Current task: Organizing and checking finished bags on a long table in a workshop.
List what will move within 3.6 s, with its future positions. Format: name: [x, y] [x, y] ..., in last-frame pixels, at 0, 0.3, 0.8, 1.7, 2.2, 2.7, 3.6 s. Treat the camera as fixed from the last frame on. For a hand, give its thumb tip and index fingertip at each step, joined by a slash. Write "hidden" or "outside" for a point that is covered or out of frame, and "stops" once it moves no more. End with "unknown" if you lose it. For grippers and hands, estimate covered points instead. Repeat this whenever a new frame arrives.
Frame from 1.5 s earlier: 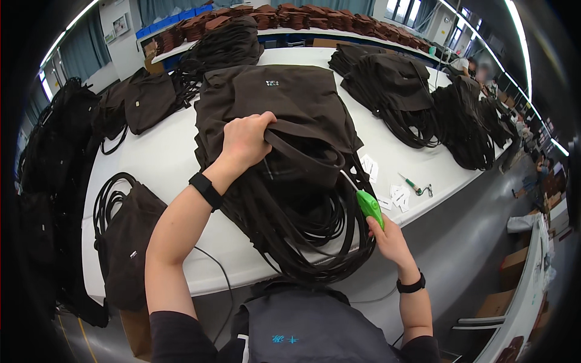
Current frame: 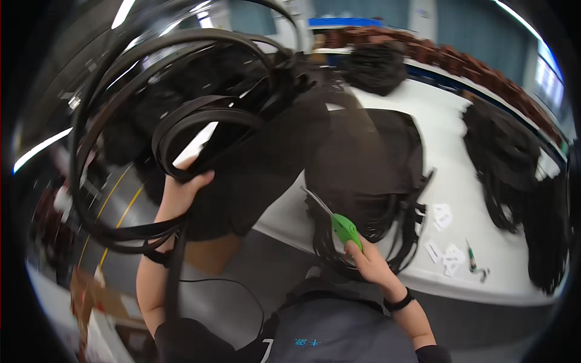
bunch of dark brown tote bags: [252, 163] [192, 292] [233, 310] [204, 285] [208, 308] [225, 288] [184, 149]
green long-nozzle lighter: [343, 228] [277, 308] [280, 303] [280, 284] [267, 287] [269, 296] [351, 214]
left hand: [212, 173]/[210, 155] [170, 289]/[168, 280] [205, 322]/[207, 318] [183, 316]/[186, 308] [206, 320]/[202, 312] [230, 307]/[224, 295] [158, 125]/[159, 120]
right hand: [348, 247]/[347, 252] [290, 314]/[300, 310] [288, 300]/[300, 300] [289, 284]/[302, 294] [277, 294]/[287, 294] [282, 302]/[295, 300] [346, 232]/[344, 228]

